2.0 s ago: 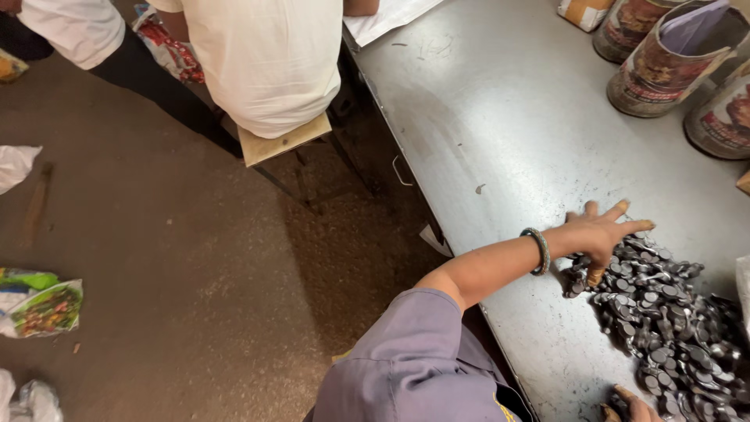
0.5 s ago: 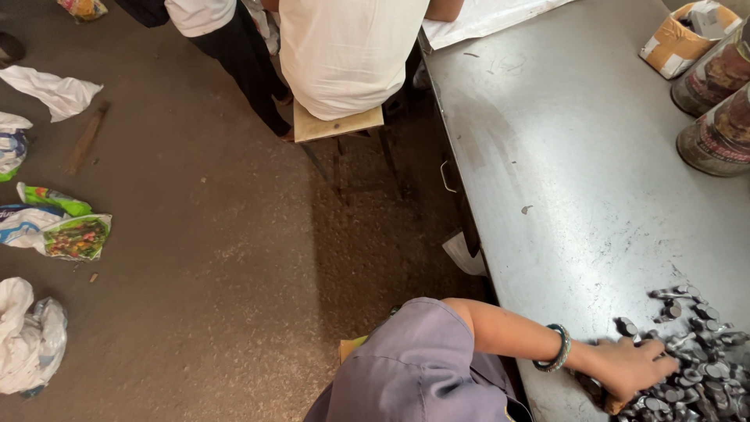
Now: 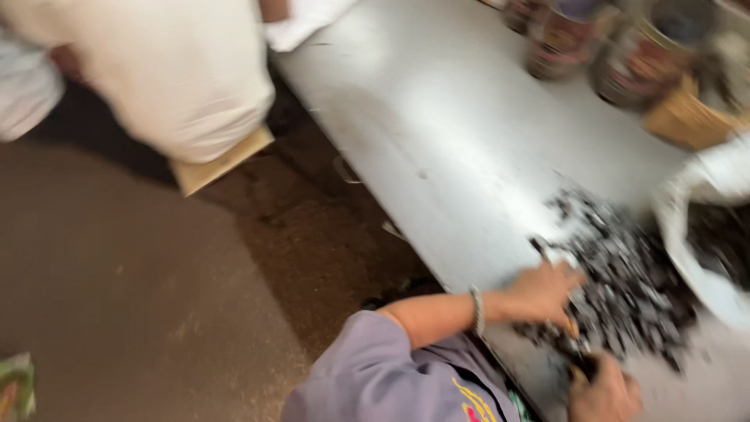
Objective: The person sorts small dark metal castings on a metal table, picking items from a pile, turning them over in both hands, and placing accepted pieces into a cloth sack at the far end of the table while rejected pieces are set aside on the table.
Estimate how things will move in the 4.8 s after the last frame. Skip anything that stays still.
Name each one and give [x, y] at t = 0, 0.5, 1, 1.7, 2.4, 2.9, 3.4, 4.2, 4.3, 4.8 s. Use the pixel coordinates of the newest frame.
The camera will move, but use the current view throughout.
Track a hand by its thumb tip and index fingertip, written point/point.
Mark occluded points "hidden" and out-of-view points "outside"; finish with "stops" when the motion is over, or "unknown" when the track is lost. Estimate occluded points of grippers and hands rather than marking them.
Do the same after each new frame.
handful of dark metal castings: hidden hidden [554, 230] [525, 340] [492, 323] [491, 304] [503, 318] [484, 318] [488, 320] [500, 340]
handful of dark metal castings: [584, 365] [591, 390] [599, 384] [569, 376] [583, 351] [600, 369] [572, 376] [564, 388] [575, 397] [527, 382]
left hand: [571, 336]/[582, 277] [587, 223]/[610, 186] [567, 238]/[572, 228] [543, 357]/[549, 352] [513, 339]/[512, 335] [499, 321]/[497, 298] [522, 322]/[521, 323] [495, 338]/[493, 325] [498, 339]/[495, 324] [511, 357]/[513, 344]
right hand: [579, 359]/[592, 345] [578, 379]/[590, 369] [602, 389]/[623, 389] [579, 376]/[588, 369] [568, 356]/[585, 335] [587, 361]/[605, 353] [578, 384]/[589, 375] [551, 377]/[565, 377] [560, 382]/[576, 380] [512, 393]/[537, 371]

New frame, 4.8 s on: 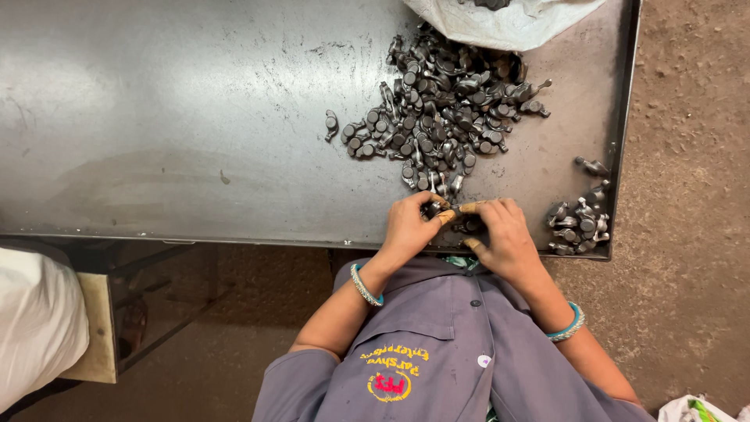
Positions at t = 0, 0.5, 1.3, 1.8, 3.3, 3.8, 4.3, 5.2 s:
handful of dark metal castings: [431, 211] [422, 208] [434, 211] [457, 208] [438, 196] [446, 190] [449, 190] [407, 190]
handful of dark metal castings: [471, 223] [511, 190] [506, 198] [504, 194] [472, 182] [487, 191] [491, 195] [717, 221]
left hand: [448, 214]/[441, 202] [443, 207]/[441, 200] [442, 194]/[448, 192] [457, 181]/[472, 186] [445, 185]/[450, 177] [457, 196]/[450, 178] [451, 197]/[447, 179] [434, 200]/[419, 188]
right hand: [471, 240]/[469, 209] [509, 190]/[516, 182] [494, 201]/[507, 183] [515, 192]/[512, 177] [476, 184]/[468, 156] [488, 203]/[481, 184] [482, 203]/[491, 182] [704, 202]/[725, 206]

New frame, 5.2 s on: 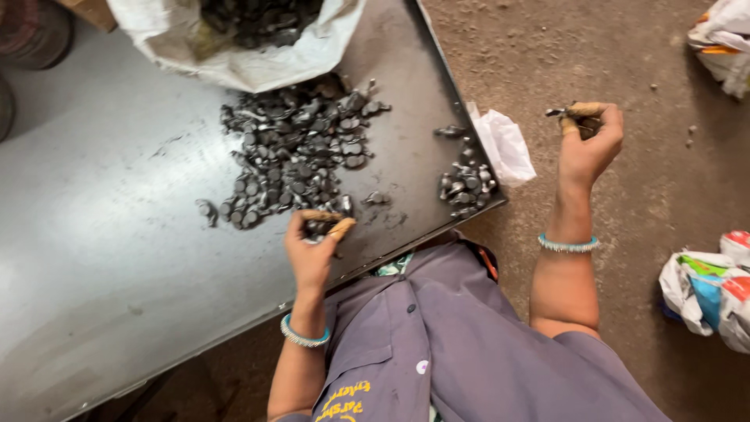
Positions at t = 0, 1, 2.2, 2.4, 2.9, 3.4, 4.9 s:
handful of dark metal castings: [319, 226] [309, 234] [341, 221] [336, 221] [342, 221] [360, 212] [357, 217]
handful of dark metal castings: hidden [395, 184] [390, 196] [405, 174] [407, 178] [411, 174] [400, 180]
left hand: [348, 222]/[329, 219] [328, 230]/[307, 221] [318, 194]/[338, 198] [311, 195]/[332, 203] [319, 195]/[337, 200] [339, 189]/[363, 187] [332, 199]/[352, 194]
right hand: [563, 109]/[577, 105] [390, 194]/[388, 174] [395, 209]/[384, 179] [409, 187]/[398, 165] [399, 189]/[399, 172] [415, 166]/[400, 158] [404, 177]/[397, 162]

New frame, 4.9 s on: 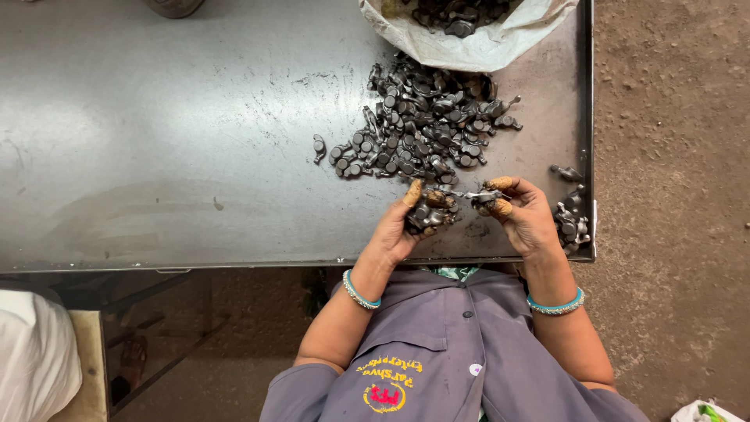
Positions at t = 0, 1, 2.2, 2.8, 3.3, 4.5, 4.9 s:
handful of dark metal castings: [487, 198] [461, 195] [453, 206] [488, 199] [492, 205] [672, 234] [675, 246]
handful of dark metal castings: hidden hidden [400, 194] [411, 189] [423, 201] [385, 197] [375, 197]
left hand: [414, 188]/[432, 193] outside [422, 185]/[418, 178] [423, 197]/[411, 174] [443, 198]/[433, 187] [405, 192]/[403, 183] [393, 191]/[393, 181]
right hand: [494, 197]/[493, 181] [454, 197]/[459, 186] [452, 220]/[452, 191] [493, 199]/[491, 182] [494, 199]/[491, 186] [670, 210]/[687, 216] [685, 217]/[697, 226]

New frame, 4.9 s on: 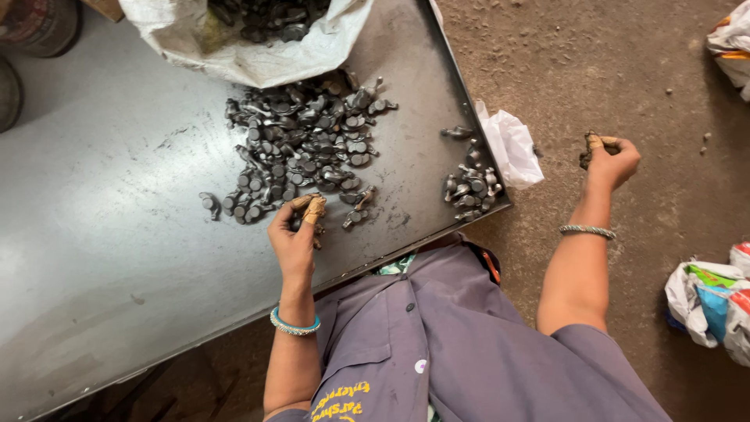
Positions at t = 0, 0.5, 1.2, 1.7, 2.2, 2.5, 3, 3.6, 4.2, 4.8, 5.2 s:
handful of dark metal castings: [302, 219] [329, 217] [341, 215] [356, 213] [359, 219] [340, 222] [373, 221] [379, 224] [336, 205] [341, 191] [337, 189]
handful of dark metal castings: hidden hidden hidden hidden hidden hidden hidden hidden [365, 185] [400, 187] [420, 173]
left hand: [317, 207]/[313, 197] [350, 208]/[342, 197] [357, 208]/[350, 197] [360, 200]/[363, 191] [347, 196]/[364, 200] [346, 210]/[345, 196] [371, 201]/[380, 198] [365, 195]/[388, 205] [339, 186]/[335, 166] [350, 185]/[338, 165] [350, 183]/[342, 166]
right hand: [593, 120]/[606, 124] [401, 200]/[390, 174] [391, 201]/[383, 179] [403, 188]/[395, 174] [388, 191]/[381, 176] [382, 192]/[375, 179] [391, 192]/[384, 182] [389, 194]/[388, 186] [373, 190]/[359, 179] [394, 197]/[394, 178] [424, 155]/[408, 158]

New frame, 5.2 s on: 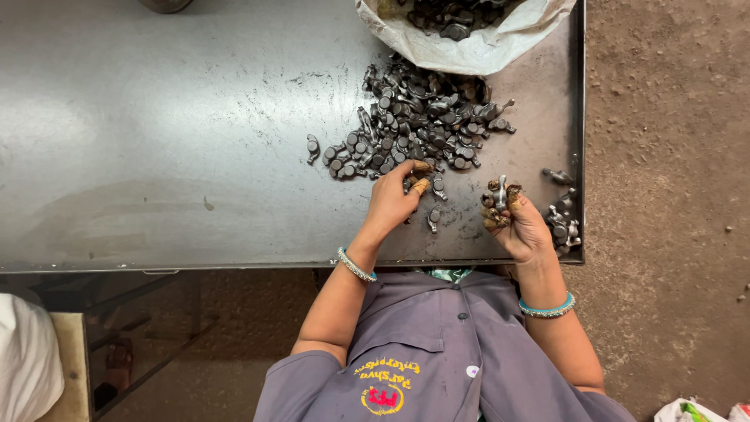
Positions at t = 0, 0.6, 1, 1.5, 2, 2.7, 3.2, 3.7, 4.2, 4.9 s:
handful of dark metal castings: [411, 184] [416, 199] [396, 203] [408, 200] [417, 210] [394, 210] [410, 214] [422, 221] [455, 53] hidden
handful of dark metal castings: [499, 200] [482, 202] [454, 187] [468, 193] [486, 200] [448, 196] [488, 195] [463, 212] [483, 190] [477, 191]
left hand: [425, 184]/[424, 166] [429, 184]/[433, 173] [405, 177]/[413, 170] [424, 189]/[417, 160] [430, 201]/[429, 178] [403, 191]/[411, 179] [417, 201]/[422, 183] [423, 197]/[437, 196] [432, 3]/[467, 17] [344, 194]/[316, 141]
right hand: [511, 186]/[492, 183] [491, 191]/[482, 183] [438, 192]/[448, 169] [472, 182]/[468, 170] [496, 183]/[483, 181] [442, 203]/[448, 185] [497, 189]/[487, 175] [449, 216]/[444, 195] [463, 193]/[462, 174] [454, 197]/[468, 183]

